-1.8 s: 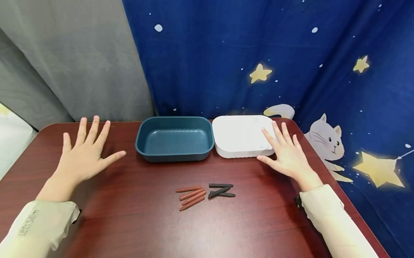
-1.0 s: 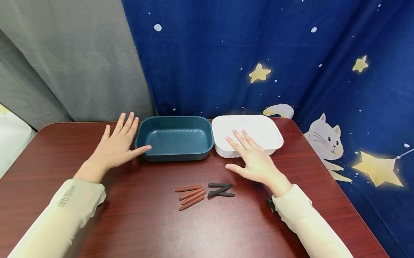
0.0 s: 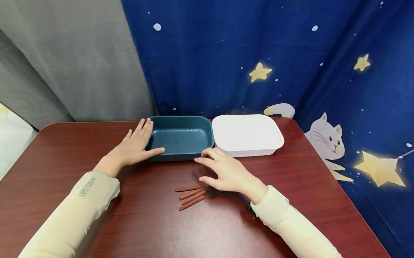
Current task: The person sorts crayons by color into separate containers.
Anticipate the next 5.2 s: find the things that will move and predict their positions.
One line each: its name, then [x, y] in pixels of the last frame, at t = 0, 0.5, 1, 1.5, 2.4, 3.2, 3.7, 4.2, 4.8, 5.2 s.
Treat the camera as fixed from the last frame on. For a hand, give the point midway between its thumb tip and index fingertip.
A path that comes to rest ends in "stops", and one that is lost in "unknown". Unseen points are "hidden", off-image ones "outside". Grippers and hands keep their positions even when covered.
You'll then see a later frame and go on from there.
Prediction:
reddish-brown crayon: [188, 189] [188, 189] [187, 189] [187, 190] [185, 176] [182, 153] [180, 146] [179, 146] [180, 149] [181, 150]
right hand: [193, 170] [188, 184] [188, 190] [188, 188] [187, 176] [182, 153] [181, 147] stops

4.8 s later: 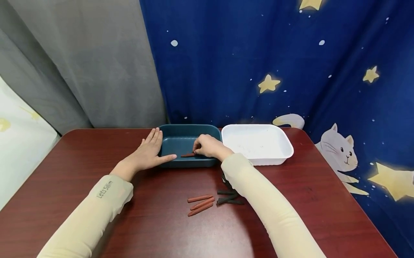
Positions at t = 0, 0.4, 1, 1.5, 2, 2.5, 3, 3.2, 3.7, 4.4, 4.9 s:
reddish-brown crayon: [200, 199] [200, 199] [200, 199] [200, 199] [200, 199] [200, 198] [199, 198] [199, 198] [196, 193] [195, 181] [191, 169]
right hand: [190, 153] [190, 151] [194, 159] [196, 179] [193, 195] [194, 200] [195, 199] [194, 199] [191, 195] [189, 182] [186, 169]

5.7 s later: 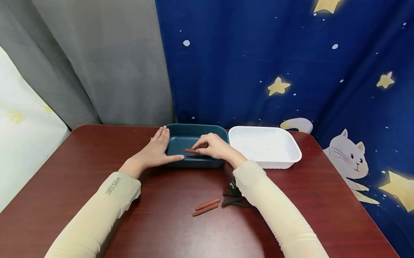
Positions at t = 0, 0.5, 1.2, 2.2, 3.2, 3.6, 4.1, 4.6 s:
right hand: [190, 151] [191, 150] [192, 149] [201, 148] [203, 189] [204, 199] [206, 205] [206, 205]

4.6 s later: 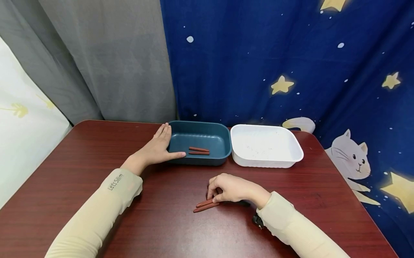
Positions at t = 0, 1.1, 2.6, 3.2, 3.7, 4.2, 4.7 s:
reddish-brown crayon: [208, 202] [206, 183] [200, 149] stops
right hand: [207, 203] [203, 185] [198, 151] [194, 149] [194, 149] [198, 147] [206, 151]

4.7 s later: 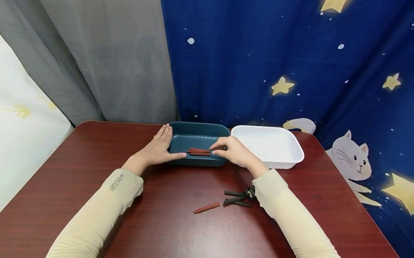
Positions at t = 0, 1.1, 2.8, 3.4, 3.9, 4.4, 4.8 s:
reddish-brown crayon: [207, 208] [207, 208] [207, 209] [204, 202] [205, 186] [204, 176] [201, 167]
right hand: [207, 152] [206, 190] [208, 209] [205, 202] [205, 186] [203, 176] [201, 168]

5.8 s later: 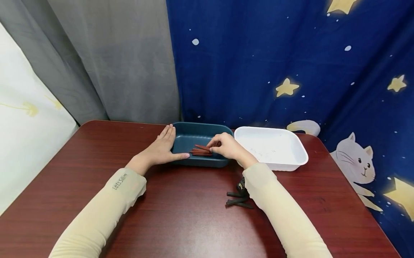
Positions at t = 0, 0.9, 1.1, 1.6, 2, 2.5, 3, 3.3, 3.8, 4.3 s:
right hand: [204, 149] [201, 148] [201, 148] [206, 145] [216, 143] [239, 150] [263, 152] [275, 148] [284, 145] [287, 148]

